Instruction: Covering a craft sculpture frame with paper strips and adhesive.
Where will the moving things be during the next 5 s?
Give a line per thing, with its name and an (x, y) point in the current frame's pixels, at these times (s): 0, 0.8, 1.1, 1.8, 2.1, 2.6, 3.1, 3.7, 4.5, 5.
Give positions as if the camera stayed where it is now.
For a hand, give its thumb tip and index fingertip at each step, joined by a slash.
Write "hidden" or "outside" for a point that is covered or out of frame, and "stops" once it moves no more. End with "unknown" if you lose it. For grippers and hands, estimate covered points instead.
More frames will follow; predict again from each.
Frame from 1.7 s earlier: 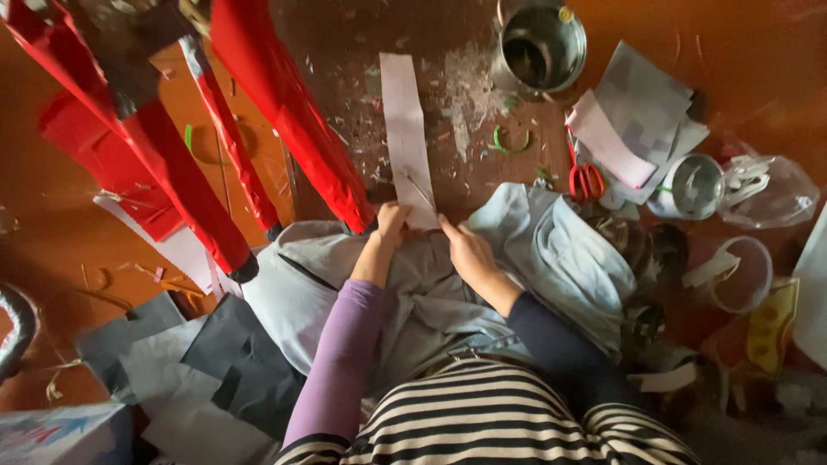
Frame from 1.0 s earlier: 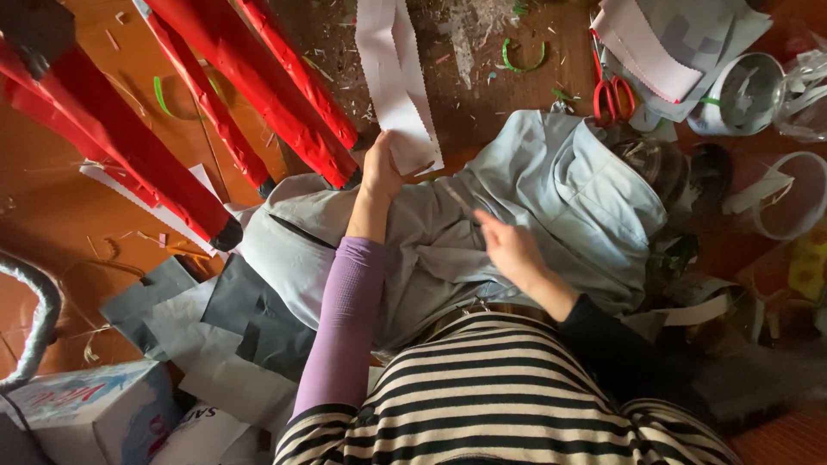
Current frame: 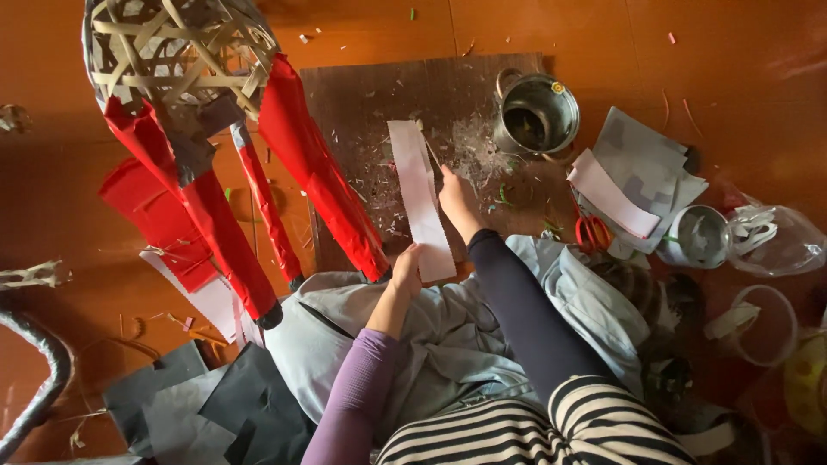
woven bamboo horse frame with red legs: (213, 136) (213, 136) (213, 136) (232, 174) (218, 183) (242, 162) (175, 203) (175, 203) (199, 174) (194, 158)
red paper strip with white back: (419, 200) (413, 229) (441, 278) (311, 347) (267, 300) (276, 228) (258, 250) (174, 213) (226, 175) (236, 170)
thin glue applicator stick: (430, 149) (560, 137) stops
left hand: (422, 244)/(433, 241) (409, 250)/(425, 248) (301, 291)/(322, 281) (243, 335)/(272, 315) (208, 335)/(276, 293) (242, 268)/(253, 257) (215, 232)/(242, 221) (58, 233)/(56, 222) (215, 186)/(185, 176) (193, 167)/(187, 169)
right hand: (448, 180)/(443, 164) (441, 274)/(437, 273) (485, 282)/(472, 277) (321, 333)/(301, 325) (278, 267)/(271, 268) (264, 231)/(244, 208) (271, 268)/(246, 234) (272, 160)/(266, 162) (281, 135)/(271, 140) (258, 133)/(252, 143)

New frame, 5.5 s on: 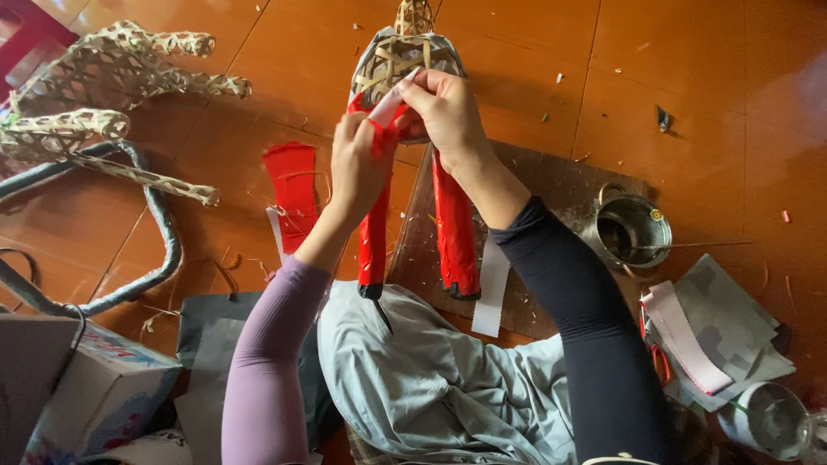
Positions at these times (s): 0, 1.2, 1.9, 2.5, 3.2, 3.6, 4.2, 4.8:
woven bamboo horse frame with red legs: (411, 136) (424, 152) (428, 153) (428, 151) (433, 153) (433, 155) (432, 157) (448, 195)
red paper strip with white back: (385, 114) (377, 126) (387, 133) (394, 132) (395, 136) (393, 139) (394, 136) (402, 167)
left hand: (392, 138)/(381, 130) (353, 112)/(359, 109) (341, 95)/(340, 88) (375, 110)/(379, 86) (376, 104)/(381, 91) (382, 83)/(385, 95) (375, 136)/(372, 102) (413, 313)/(383, 259)
right hand: (405, 81)/(397, 97) (412, 138)/(404, 143) (418, 143)/(408, 143) (421, 146)/(411, 147) (421, 148)/(415, 147) (420, 147)/(411, 147) (420, 151)/(409, 146) (447, 214)/(439, 183)

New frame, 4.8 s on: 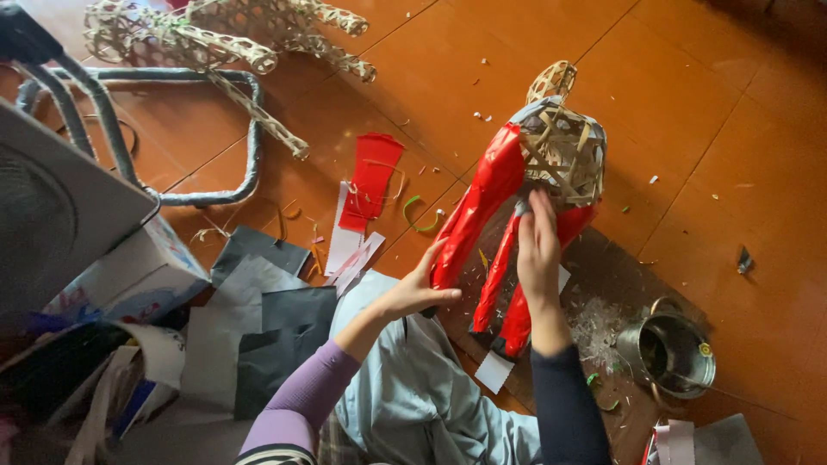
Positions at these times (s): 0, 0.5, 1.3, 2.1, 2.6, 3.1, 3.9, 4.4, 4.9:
woven bamboo horse frame with red legs: (527, 207) (514, 154) (564, 143) stops
red paper strip with white back: (504, 161) (489, 117) hidden hidden hidden hidden hidden hidden hidden
red paper strip with white back: (496, 369) (496, 369) (496, 369) (644, 316) (660, 336) (637, 310) (598, 293) (604, 292) (616, 288)
thin glue applicator stick: (742, 380) (742, 380) (742, 380) (704, 369) (667, 347) (580, 329) (557, 326) (523, 377) (608, 314)
left hand: (458, 294)/(448, 238) (441, 250)/(428, 198) (524, 357)/(517, 334) (539, 347)/(530, 320) (547, 334)/(552, 318) (535, 328)/(544, 324) (514, 334)/(518, 333) (520, 320)/(525, 325) (521, 318)/(530, 327)
right hand: (531, 215)/(531, 187) (528, 359)/(534, 347) (571, 387)/(574, 378) (765, 386)/(775, 381) (700, 390)/(697, 385) (596, 359)/(594, 350) (553, 371)/(563, 347) (524, 407)/(528, 395) (601, 353)/(606, 339)

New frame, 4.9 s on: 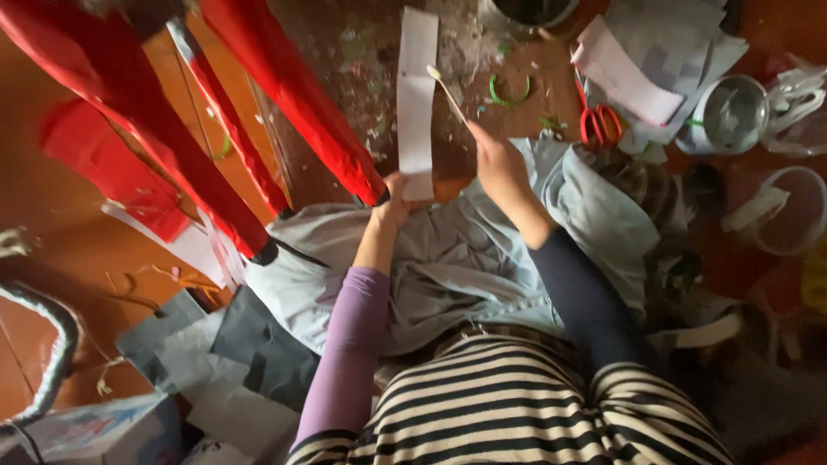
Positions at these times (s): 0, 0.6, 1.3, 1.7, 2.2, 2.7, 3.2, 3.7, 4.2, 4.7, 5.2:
woven bamboo horse frame with red legs: (174, 71) (174, 71) (174, 71) (174, 71) (174, 71) (228, 29) (245, 33) (225, 89) (237, 68) (212, 73) (212, 67)
red paper strip with white back: (416, 103) (420, 105) (427, 101) (434, 96) (423, 93) (430, 109) (431, 130) (381, 140) (347, 113) (232, 88) (215, 93)
thin glue applicator stick: (450, 98) (450, 53) (504, 3) stops
left hand: (407, 175)/(421, 170) (410, 166)/(423, 161) (417, 162)/(427, 161) (414, 140)/(426, 142) (412, 140)/(431, 135) (272, 135)/(309, 112) (357, 200)/(347, 173) (298, 187)/(364, 178) (264, 120)/(282, 115) (250, 102)/(288, 104) (223, 107)/(239, 91)
right hand: (479, 140)/(470, 122) (466, 87)/(462, 65) (582, 26)/(539, 25) (440, 171)/(432, 169) (437, 148)/(434, 145) (454, 143)/(448, 135) (460, 152)/(451, 144) (401, 137)/(392, 129) (396, 118)/(385, 116) (208, 67)/(212, 76) (216, 84)/(203, 83)

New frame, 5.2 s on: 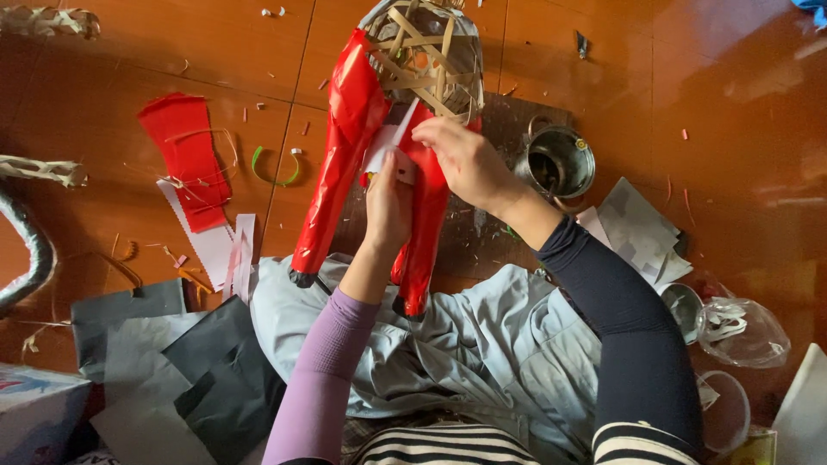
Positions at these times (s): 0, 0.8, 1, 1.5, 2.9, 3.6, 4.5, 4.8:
woven bamboo horse frame with red legs: (394, 129) (390, 129) (392, 128) (381, 121) (399, 122) (389, 119) (381, 112) (382, 114)
red paper strip with white back: (394, 145) (383, 153) (387, 153) (456, 141) (450, 146) (439, 143) (420, 125) (424, 126)
left hand: (387, 155)/(407, 152) (379, 159)/(402, 158) (398, 157)/(412, 143) (444, 176)/(440, 118) (452, 189)/(443, 121) (411, 123)/(410, 109) (400, 128)/(369, 92) (440, 228)/(398, 169)
right hand: (432, 141)/(423, 136) (400, 172)/(427, 151) (412, 125)/(408, 121) (458, 183)/(466, 140) (485, 156)/(479, 139) (469, 146)/(468, 121) (429, 112)/(473, 76) (404, 116)/(473, 68)

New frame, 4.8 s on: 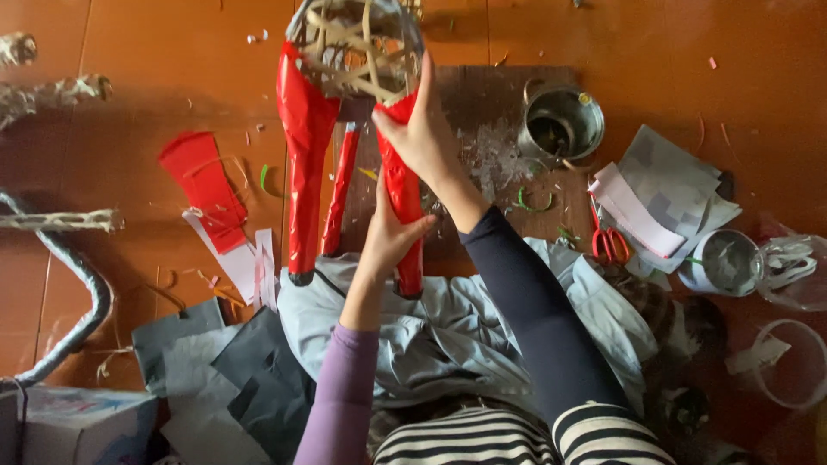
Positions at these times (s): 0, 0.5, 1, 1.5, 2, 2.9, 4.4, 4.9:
woven bamboo horse frame with red legs: (353, 116) (351, 114) (336, 104) (307, 102) stops
red paper strip with white back: (397, 119) (400, 116) (385, 90) hidden hidden hidden hidden hidden
stack of red paper strips: (204, 189) (204, 189) (204, 189) (204, 189) (204, 189) (204, 189) (120, 222) hidden
left hand: (431, 218)/(381, 167) (296, 231)/(256, 204) (340, 244)/(322, 208) (285, 233)/(228, 207) (462, 357)/(461, 341) (270, 332)/(269, 324) (116, 227)/(95, 227) unknown
right hand: (374, 113)/(432, 49) (420, 197)/(453, 157) (421, 243)/(427, 195) (433, 232)/(431, 199) (634, 237)/(625, 244) (589, 231)/(590, 235) unknown

